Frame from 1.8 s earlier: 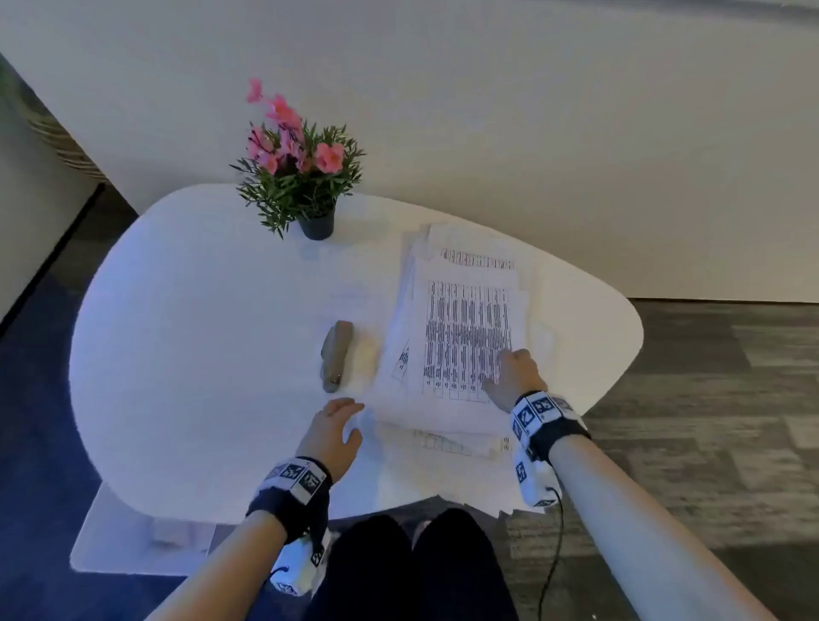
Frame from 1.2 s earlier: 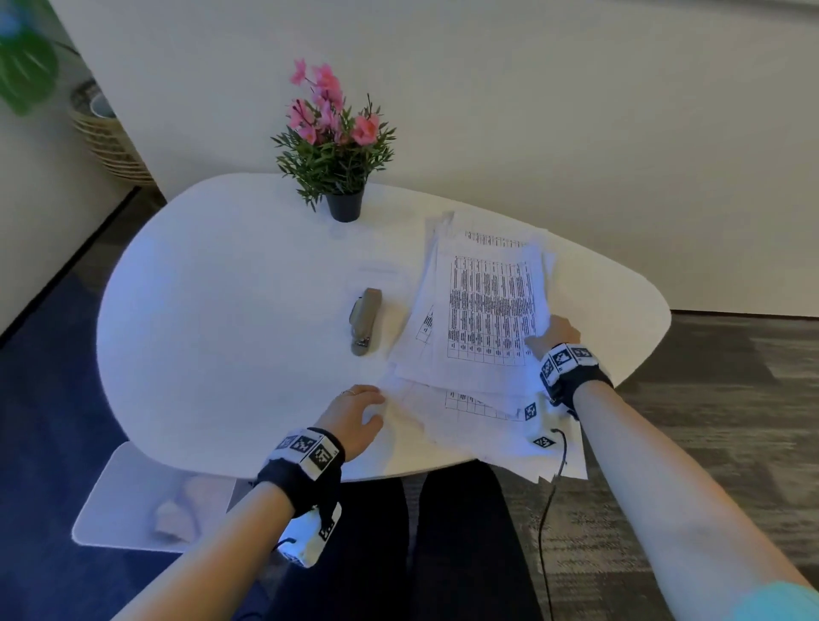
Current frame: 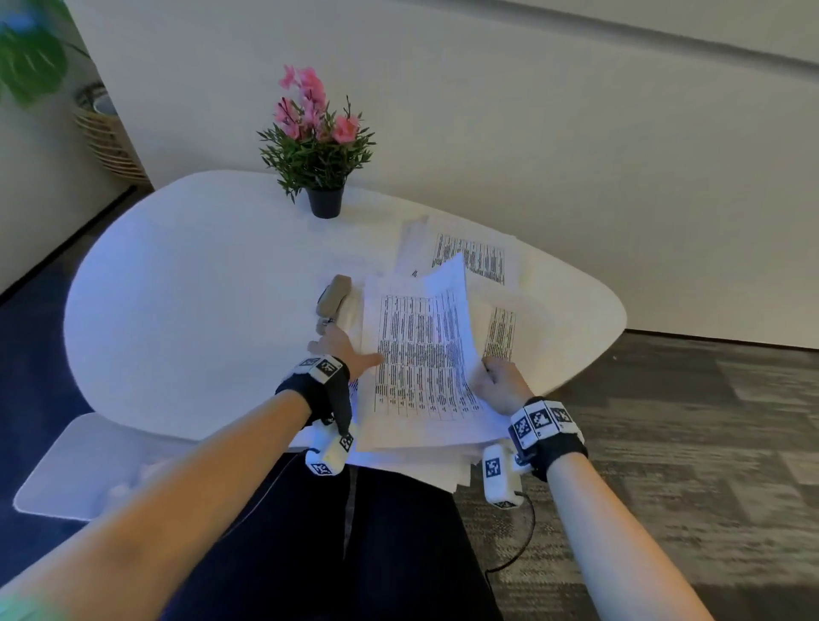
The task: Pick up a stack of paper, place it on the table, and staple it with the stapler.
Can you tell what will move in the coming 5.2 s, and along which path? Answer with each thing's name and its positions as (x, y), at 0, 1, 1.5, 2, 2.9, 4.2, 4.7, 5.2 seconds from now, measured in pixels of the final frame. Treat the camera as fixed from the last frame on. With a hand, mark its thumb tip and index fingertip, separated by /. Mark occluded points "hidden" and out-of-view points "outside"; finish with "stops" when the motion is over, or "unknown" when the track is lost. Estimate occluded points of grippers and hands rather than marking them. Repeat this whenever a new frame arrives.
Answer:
grey stapler: (333, 301) (324, 314) (334, 274) (308, 337) (288, 332) (282, 319) (274, 307) (255, 329)
stack of printed paper: (420, 356) (266, 392) (292, 398) (296, 434) stops
left hand: (386, 353)/(330, 330) (186, 373)/(180, 370) (219, 376)/(184, 351) (263, 402)/(251, 354) (279, 403)/(276, 357) (280, 405)/(272, 354) (278, 403)/(267, 356) (265, 404)/(232, 352)
right hand: (468, 373)/(477, 388) (314, 290)/(313, 284) (331, 283)/(331, 259) (302, 347)/(323, 334) (283, 334)/(297, 320) (282, 326)/(292, 306) (267, 316)/(283, 297) (248, 334)/(265, 315)

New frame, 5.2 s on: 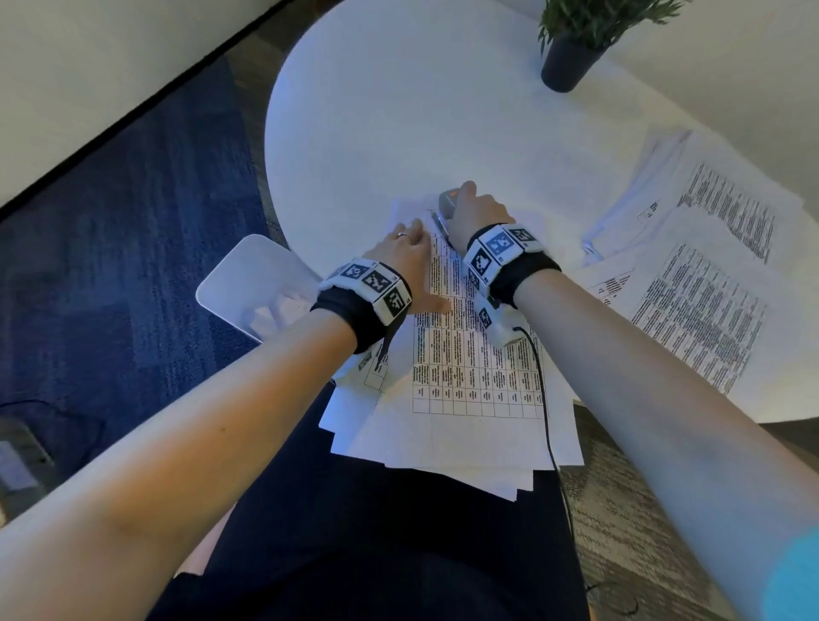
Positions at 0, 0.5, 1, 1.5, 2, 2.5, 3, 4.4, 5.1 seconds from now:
grey stapler: (447, 209) (446, 203) (443, 196) (441, 195) (435, 190) (424, 177) (438, 210) (421, 213) (415, 199)
left hand: (451, 303)/(424, 229) (450, 310)/(425, 228) (449, 308)/(425, 239) (450, 313)/(422, 209) (454, 312)/(423, 208) (453, 311)/(420, 214) (426, 306)/(393, 219) (424, 306)/(394, 216) (423, 307)/(392, 231)
right hand: (448, 214)/(469, 197) (456, 215)/(469, 193) (451, 207)/(468, 188) (450, 205)/(464, 186) (444, 195)/(456, 177) (432, 183)/(449, 168) (438, 220)/(457, 203) (435, 222)/(439, 199) (418, 206)/(439, 187)

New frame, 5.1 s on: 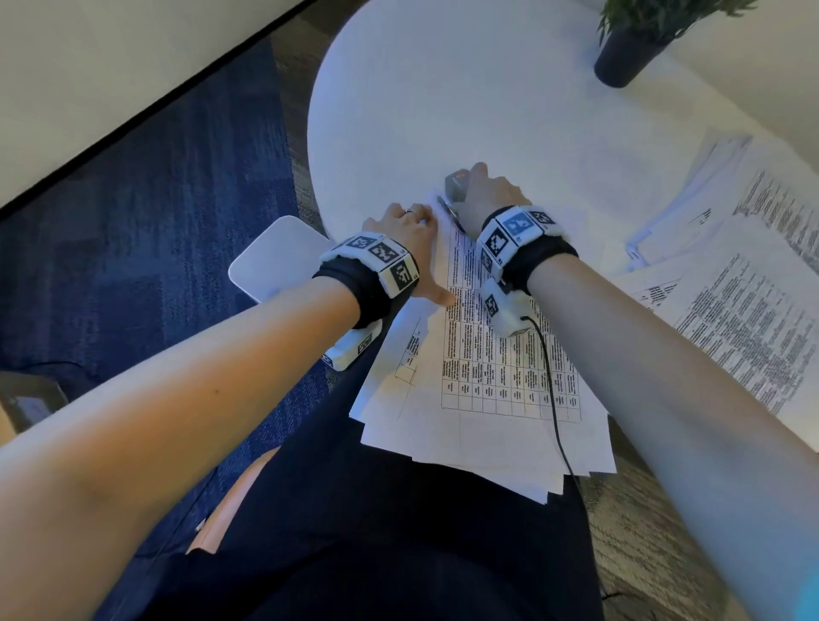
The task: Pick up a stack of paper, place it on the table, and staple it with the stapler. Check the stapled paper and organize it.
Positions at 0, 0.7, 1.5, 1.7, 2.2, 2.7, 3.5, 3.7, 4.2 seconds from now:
grey stapler: (456, 190) (484, 213) (491, 267) (536, 241) (551, 253) (636, 255) (717, 265) stops
stack of printed paper: (491, 343) (493, 334) (497, 333) (497, 333) (497, 333) (497, 333) (510, 229) (530, 210) (505, 236)
left hand: (456, 300)/(428, 220) (469, 227)/(437, 191) (414, 260)/(414, 263) (322, 222)/(327, 231) (299, 262)/(295, 264) (367, 268)/(369, 285) (418, 227)/(404, 225) (417, 185)/(403, 189) (406, 190)/(398, 209)
right hand: (457, 197)/(480, 179) (483, 229)/(496, 206) (486, 286)/(486, 253) (537, 255)/(549, 230) (553, 273)/(568, 251) (625, 261)/(628, 267) (549, 245)/(571, 266) (614, 222)/(620, 250) (603, 236)/(602, 235)

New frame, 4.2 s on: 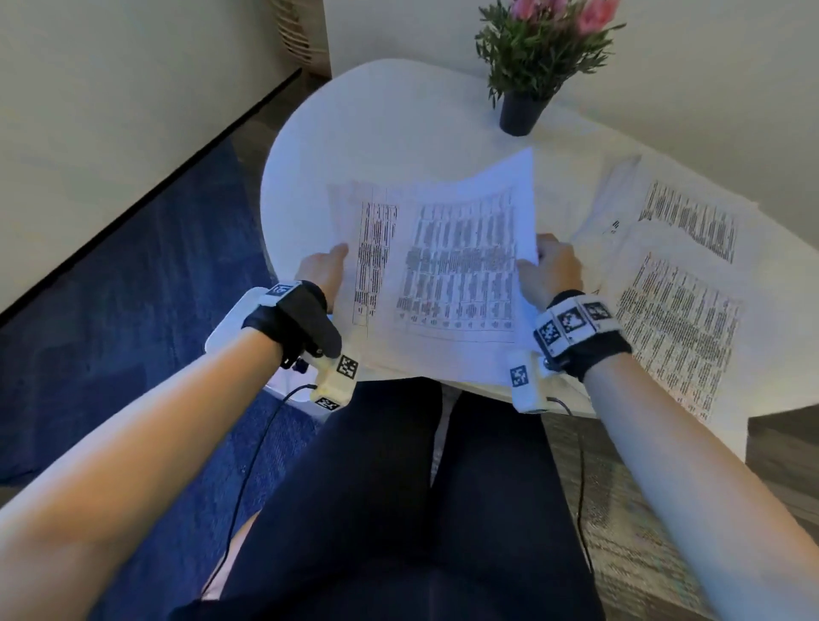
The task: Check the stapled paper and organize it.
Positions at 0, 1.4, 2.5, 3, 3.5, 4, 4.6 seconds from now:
stack of printed paper: (442, 271) (478, 106) (491, 178) (457, 214) (466, 222) (466, 247) (467, 253)
left hand: (350, 248)/(347, 264) (425, 31)/outside (359, 172)/(334, 169) (331, 167)/(305, 84) (409, 114)/(395, 55) (423, 137)/(401, 80) (395, 129)/(430, 130)
right hand: (525, 257)/(525, 257) (529, 109)/(557, 80) (624, 152)/(622, 165) (553, 222)/(566, 214) (459, 134)/(480, 59) (464, 134)/(476, 98) (472, 148)/(471, 147)

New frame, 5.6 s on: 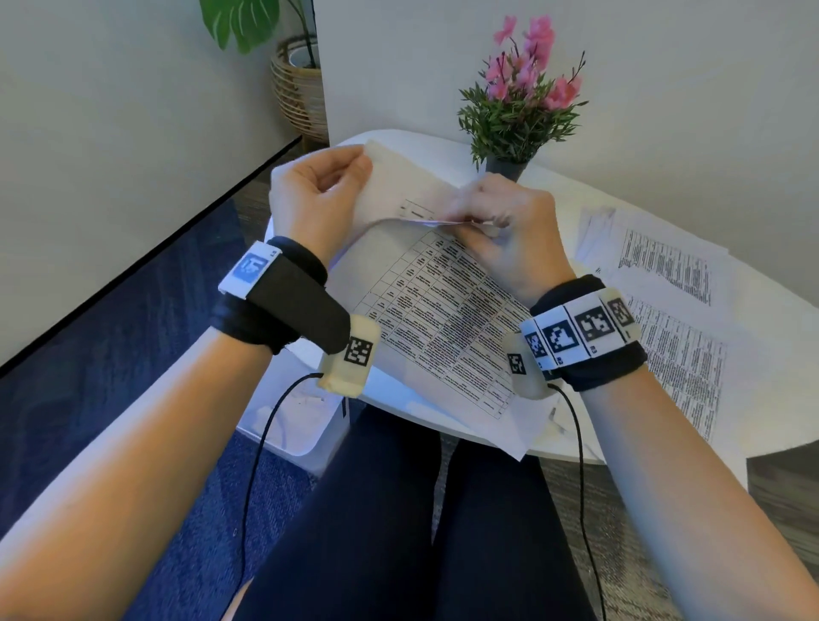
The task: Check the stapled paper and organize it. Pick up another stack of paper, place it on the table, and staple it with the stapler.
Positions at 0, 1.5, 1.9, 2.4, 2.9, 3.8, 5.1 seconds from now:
grey stapler: (558, 339) (558, 339) (518, 302) (558, 288) (609, 284) (365, 305) (458, 253)
stack of printed paper: (442, 301) (329, 148) (343, 75) (539, 33) (448, 307) (464, 303) (439, 316)
thin set of printed sheets: hidden (465, 357) (487, 419) stops
left hand: (369, 156)/(370, 147) (227, 149)/(222, 87) (237, 85)/(208, 41) (400, 57)/outside (376, 298)/(349, 244) (375, 350)/(363, 328) (333, 313)/(335, 312)
right hand: (443, 222)/(441, 212) (494, 253)/(488, 229) (521, 286)/(544, 267) (567, 298)/(563, 297) (610, 264)/(615, 290) (394, 310)/(389, 292) (453, 270)/(478, 271)

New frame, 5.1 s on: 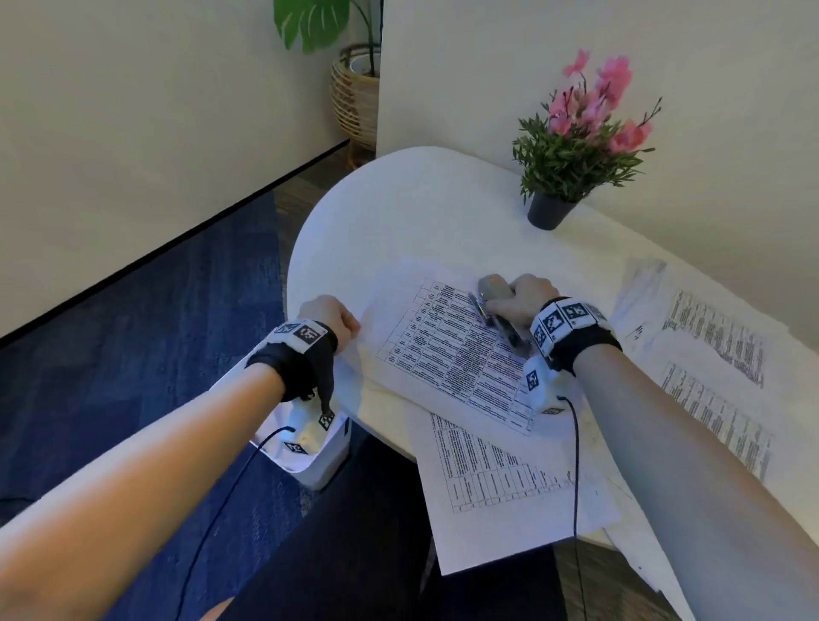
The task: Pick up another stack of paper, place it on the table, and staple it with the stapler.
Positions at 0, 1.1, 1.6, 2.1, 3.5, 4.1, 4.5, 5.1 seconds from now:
grey stapler: (499, 307) (534, 348) (472, 339) (413, 287) (402, 273) (398, 268) (393, 268) (394, 260)
stack of printed paper: (461, 352) (448, 332) (443, 378) (440, 386) stops
left hand: (351, 332)/(353, 330) (462, 434)/(451, 362) (422, 361)/(404, 313) (411, 358)/(389, 296) stops
right hand: (483, 306)/(510, 312) (525, 344)/(548, 351) (464, 353)/(485, 356) (416, 292)/(433, 278) (410, 277)/(422, 270) (406, 274)/(417, 266) (406, 274)/(408, 260) (395, 270)/(412, 258)

